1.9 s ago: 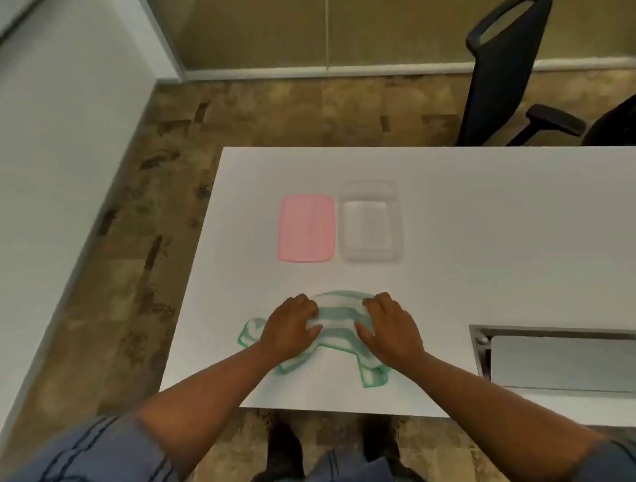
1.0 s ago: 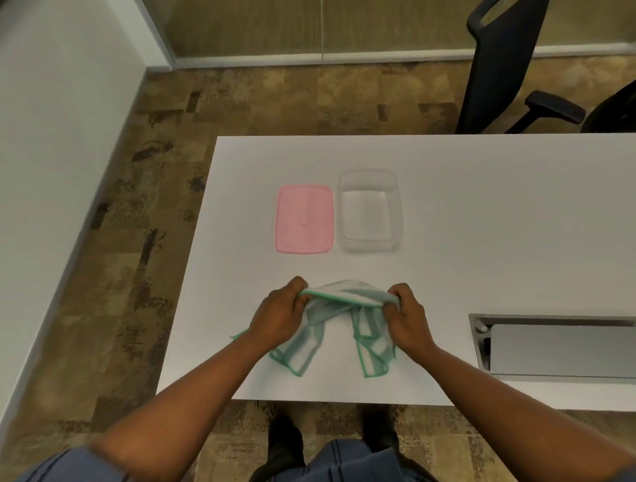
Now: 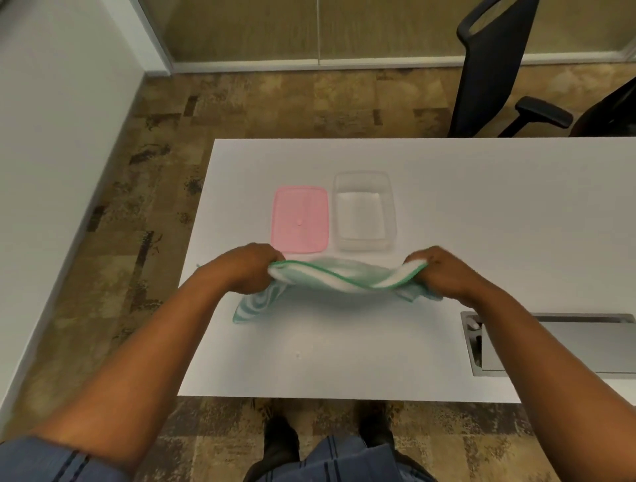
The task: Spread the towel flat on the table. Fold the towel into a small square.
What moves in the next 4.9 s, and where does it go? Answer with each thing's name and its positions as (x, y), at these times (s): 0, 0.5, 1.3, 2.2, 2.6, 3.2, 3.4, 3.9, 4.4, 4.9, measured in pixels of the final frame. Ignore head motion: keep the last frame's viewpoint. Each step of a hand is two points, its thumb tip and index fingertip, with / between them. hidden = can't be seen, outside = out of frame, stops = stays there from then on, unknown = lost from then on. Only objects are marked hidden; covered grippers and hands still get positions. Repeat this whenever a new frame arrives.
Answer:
green and white striped towel: (338, 278) (335, 322) (327, 306) (329, 325) (328, 325) (329, 324) (330, 326) (330, 326) (332, 302) (330, 323)
left hand: (269, 278)/(278, 279) (261, 280)/(271, 281) (258, 353)/(272, 350) (273, 398)/(264, 390) (307, 346)/(295, 312) (296, 313)/(282, 290) (266, 282)/(267, 280) (248, 273)/(256, 263) (236, 259)/(242, 254) (237, 341)/(236, 334)
right hand: (415, 276)/(405, 281) (422, 272)/(416, 278) (413, 346)/(400, 346) (405, 390)/(418, 377) (374, 331)/(381, 302) (382, 304)/(395, 279) (405, 279)/(407, 260) (418, 275)/(410, 272) (437, 263)/(428, 257) (439, 339)/(433, 335)

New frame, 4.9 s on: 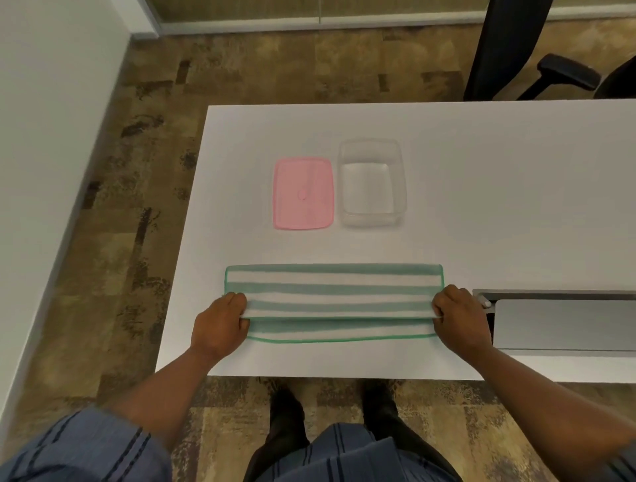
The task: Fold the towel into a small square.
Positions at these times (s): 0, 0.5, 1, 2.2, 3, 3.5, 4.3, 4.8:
green and white striped towel: (336, 302) (336, 305) (336, 305) (336, 306) (331, 308) (369, 301) (395, 307) (395, 305)
left hand: (239, 322)/(238, 315) (240, 344)/(241, 334) (241, 351)/(238, 343) (286, 320)/(268, 289) (251, 297)/(241, 295) (334, 263)/(336, 253) (377, 272)/(357, 265) (382, 272)/(354, 267)
right hand: (450, 319)/(443, 315) (449, 331)/(441, 328) (438, 339)/(438, 336) (403, 299)/(421, 274) (335, 295)/(331, 288) (384, 266)/(358, 280) (433, 280)/(427, 289) (438, 280)/(438, 292)

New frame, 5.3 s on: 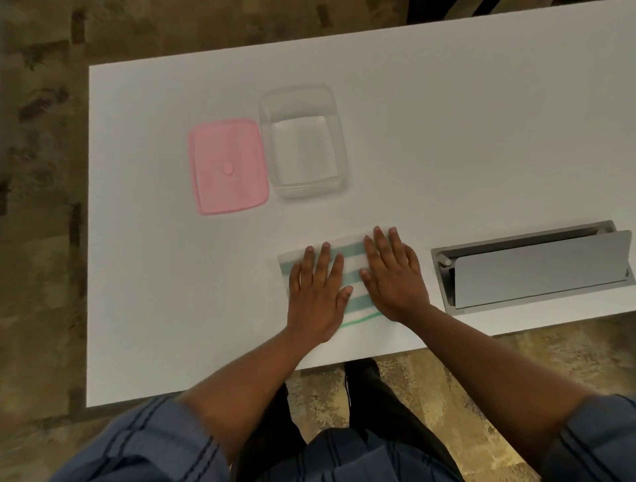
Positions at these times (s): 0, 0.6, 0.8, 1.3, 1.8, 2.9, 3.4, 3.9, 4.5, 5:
green and white striped towel: (352, 278) (293, 278) (292, 278) (290, 280) (296, 277) (324, 273) stops
left hand: (346, 287)/(336, 255) (292, 294)/(279, 254) (284, 285)/(268, 249) (251, 280)/(228, 266) (279, 274)/(259, 256) (331, 270)/(325, 238) (334, 278)/(325, 240) (326, 271)/(320, 239) stops
right hand: (366, 269)/(371, 237) (311, 273)/(322, 240) (308, 272)/(320, 239) (280, 280)/(288, 244) (290, 274)/(283, 274) (340, 247)/(339, 248) (328, 255)/(335, 232) (321, 267)/(334, 237) stops

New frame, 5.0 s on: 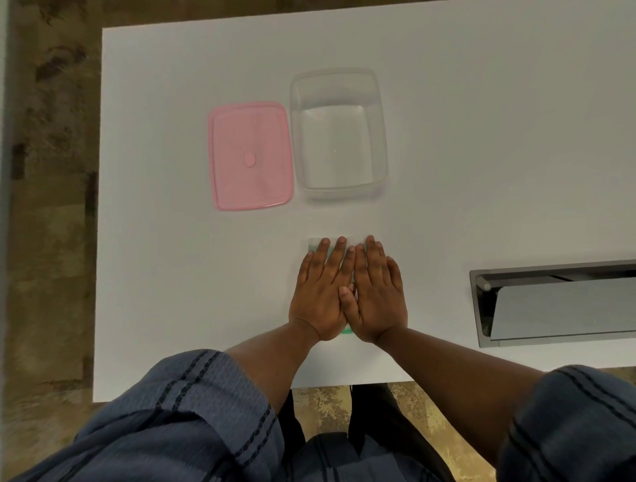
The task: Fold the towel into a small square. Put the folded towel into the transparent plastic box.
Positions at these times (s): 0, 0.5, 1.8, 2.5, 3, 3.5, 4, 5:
green and white striped towel: (346, 284) (346, 286) (344, 279) (340, 114) (340, 137) (335, 142) (332, 131) (333, 146)
left hand: (350, 285)/(346, 249) (349, 286)/(346, 249) (335, 260)/(339, 236) (332, 77)/(307, 65) (328, 110)/(304, 91) (328, 149)/(323, 139) (322, 161)/(325, 149) (287, 171)/(281, 173)
right hand: (346, 284)/(361, 248) (348, 281)/(361, 247) (359, 266)/(357, 247) (361, 84)/(365, 88) (360, 123)/(371, 124) (352, 149)/(367, 115) (339, 160)/(333, 150) (373, 152)/(390, 110)

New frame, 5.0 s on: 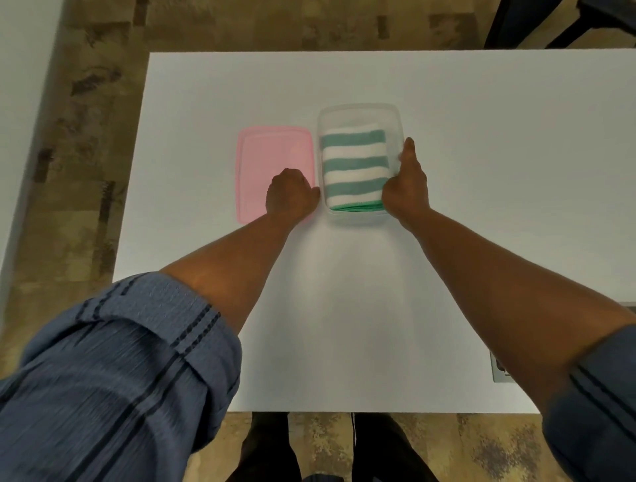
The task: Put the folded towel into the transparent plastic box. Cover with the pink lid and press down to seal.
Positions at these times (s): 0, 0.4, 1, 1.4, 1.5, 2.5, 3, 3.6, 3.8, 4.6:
pink plastic lid: (274, 172) (267, 159) (280, 111) (325, 140) (332, 143) (363, 155) stops
left hand: (310, 190)/(303, 193) (307, 172)/(292, 178) (291, 111)/(271, 112) (311, 133)/(284, 110) (309, 136)/(292, 116) (322, 138)/(320, 142) (317, 150)/(310, 142) (355, 140)/(331, 132) (350, 134)/(329, 108) (338, 128)/(329, 108)
right hand: (395, 178)/(413, 141) (388, 178)/(413, 140) (387, 177)/(412, 139) (394, 148)/(410, 139) (402, 137)/(404, 134) (405, 152)/(401, 148) (401, 157)/(399, 154) (377, 144)/(400, 134) (375, 142)/(396, 122) (378, 138)/(394, 111)

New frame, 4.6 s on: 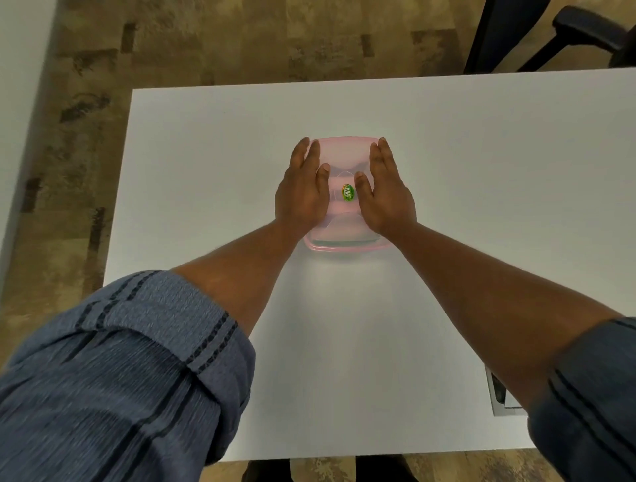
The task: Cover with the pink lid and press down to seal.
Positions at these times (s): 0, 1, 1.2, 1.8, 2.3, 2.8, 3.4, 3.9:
pink plastic lid: (347, 193) (347, 193) (347, 192) (348, 193) (347, 193) (253, 191) (167, 208) (166, 208)
transparent plastic box: (347, 203) (348, 204) (348, 203) (348, 203) (348, 204) (249, 202) (158, 218) (158, 218)
left hand: (321, 164)/(313, 144) (309, 182)/(299, 163) (304, 181)/(299, 171) (305, 182)/(319, 184) (304, 181)/(318, 182) (201, 180)/(219, 176) (116, 200)/(134, 199) (116, 197)/(136, 200)
right hand: (362, 173)/(377, 145) (383, 185)/(392, 172) (386, 184)/(385, 180) (388, 185)/(372, 184) (388, 187)/(370, 186) (294, 185)/(286, 174) (199, 199)/(198, 190) (198, 199)/(203, 191)

